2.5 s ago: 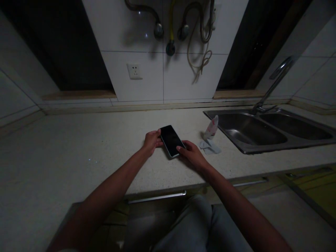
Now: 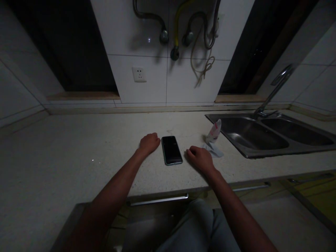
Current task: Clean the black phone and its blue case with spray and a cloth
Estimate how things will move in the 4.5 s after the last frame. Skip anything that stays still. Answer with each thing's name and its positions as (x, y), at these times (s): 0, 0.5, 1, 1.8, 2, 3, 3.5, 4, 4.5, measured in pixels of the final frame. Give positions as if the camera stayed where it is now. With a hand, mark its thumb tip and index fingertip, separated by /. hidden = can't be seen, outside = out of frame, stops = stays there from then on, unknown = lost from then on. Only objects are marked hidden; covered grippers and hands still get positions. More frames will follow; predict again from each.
black smartphone with white back: (172, 150) (171, 150) (172, 148) (172, 147) (170, 145) (169, 143) (166, 140) (165, 137) (166, 136)
left hand: (157, 139)/(157, 140) (168, 140)/(164, 143) (167, 137)/(166, 138) (169, 133)/(177, 137) (166, 132)/(175, 136) (162, 128)/(175, 132) (153, 128)/(170, 131) (162, 129)/(166, 131) (162, 126)/(163, 131)
right hand: (188, 150)/(189, 156) (178, 152)/(177, 150) (169, 165)/(173, 144) (184, 139)/(184, 135) (182, 133)/(179, 136) (179, 133)/(177, 139) (176, 136)/(175, 139) stops

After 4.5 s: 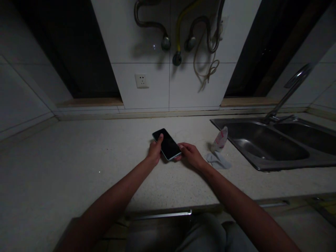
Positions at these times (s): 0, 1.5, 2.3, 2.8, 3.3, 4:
left hand: (164, 134)/(164, 139) (178, 144)/(167, 134) (176, 155)/(175, 144) (169, 152)/(172, 146) stops
right hand: (178, 146)/(175, 148) (176, 155)/(176, 153) (177, 158)/(171, 147) (173, 156)/(173, 146) (173, 157)/(174, 156) (172, 156)/(175, 158)

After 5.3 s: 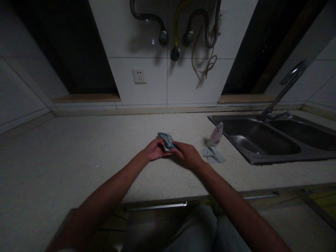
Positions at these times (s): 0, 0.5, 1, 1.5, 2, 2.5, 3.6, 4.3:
black smartphone with white back: (167, 143) (168, 152) (162, 141) (155, 136) (155, 138) (155, 138) (156, 139) (158, 144)
blue phone case: (168, 141) (170, 140) (183, 137) (175, 144) (177, 142) (177, 142) (175, 144) (173, 146)
left hand: (164, 146)/(170, 141) (162, 152)/(172, 146) (165, 136)/(166, 142) (160, 142)/(148, 132) (160, 143)/(150, 136) (160, 144)/(149, 135) (158, 144)/(150, 137) (162, 142)/(156, 137)
right hand: (171, 150)/(170, 145) (176, 147)/(176, 147) (197, 134)/(194, 135) (188, 143)/(188, 145) (187, 146)/(188, 148) (187, 146)/(188, 148) (184, 148)/(186, 150) (180, 152)/(184, 157)

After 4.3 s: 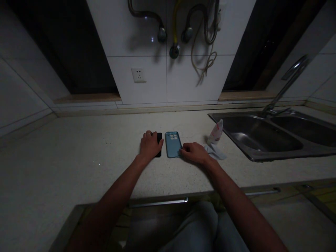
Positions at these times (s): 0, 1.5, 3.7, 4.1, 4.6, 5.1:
clear cleaner bottle with pink label: (216, 132) (190, 141) (230, 135) (226, 134) (220, 131) (205, 135)
small light gray cloth: (216, 152) (216, 152) (209, 150) (209, 145) (190, 145) (194, 153)
left hand: (162, 140)/(156, 135) (186, 147)/(183, 140) (208, 155)/(205, 152) (198, 139)/(198, 142) (177, 131)/(190, 135) (187, 143)/(196, 142)
right hand: (180, 150)/(185, 154) (191, 141)/(187, 135) (246, 133)/(235, 137) (243, 135)/(235, 136) (224, 127)/(224, 127) (201, 134)/(203, 128)

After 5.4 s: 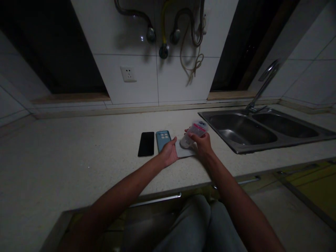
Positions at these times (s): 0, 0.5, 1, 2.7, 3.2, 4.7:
clear cleaner bottle with pink label: (193, 134) (195, 133) (203, 131) (199, 131) (205, 130) (208, 132)
small light gray cloth: (184, 151) (184, 151) (185, 149) (186, 156) (183, 146) (180, 144)
left hand: (177, 138)/(187, 138) (178, 137)/(187, 138) (180, 141)/(186, 140) (186, 142)/(191, 146) (180, 137)/(184, 138) (178, 136)/(179, 139)
right hand: (188, 134)/(189, 131) (191, 132)/(192, 127) (203, 127)/(202, 125) (194, 130)/(199, 128) (199, 130)/(206, 129) (177, 143)/(178, 143)

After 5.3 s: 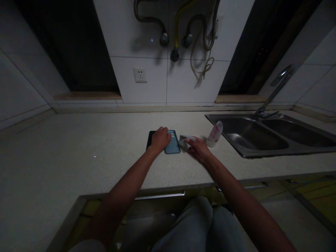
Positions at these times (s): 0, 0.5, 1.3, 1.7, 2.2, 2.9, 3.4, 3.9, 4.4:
blue phone case: (172, 142) (173, 143) (179, 144) (181, 147) (178, 145) (175, 140) (175, 142) (176, 141) (178, 142)
small light gray cloth: (186, 141) (188, 142) (191, 140) (192, 139) (175, 130) (174, 152) (182, 150) (180, 133) hidden
left hand: (169, 133)/(169, 133) (167, 138)/(168, 134) (174, 132)/(178, 134) (174, 131)/(186, 134) (173, 130)/(181, 130) (170, 130)/(181, 129) (171, 130)/(182, 132) (173, 128)/(182, 132) (172, 130)/(180, 133)
right hand: (185, 139)/(189, 142) (185, 139)/(188, 142) (193, 135)/(191, 136) (195, 131)/(196, 137) (176, 133)/(174, 129) (176, 156)/(169, 152) (187, 157)/(181, 156) (181, 133)/(178, 134) (173, 135)/(170, 136)

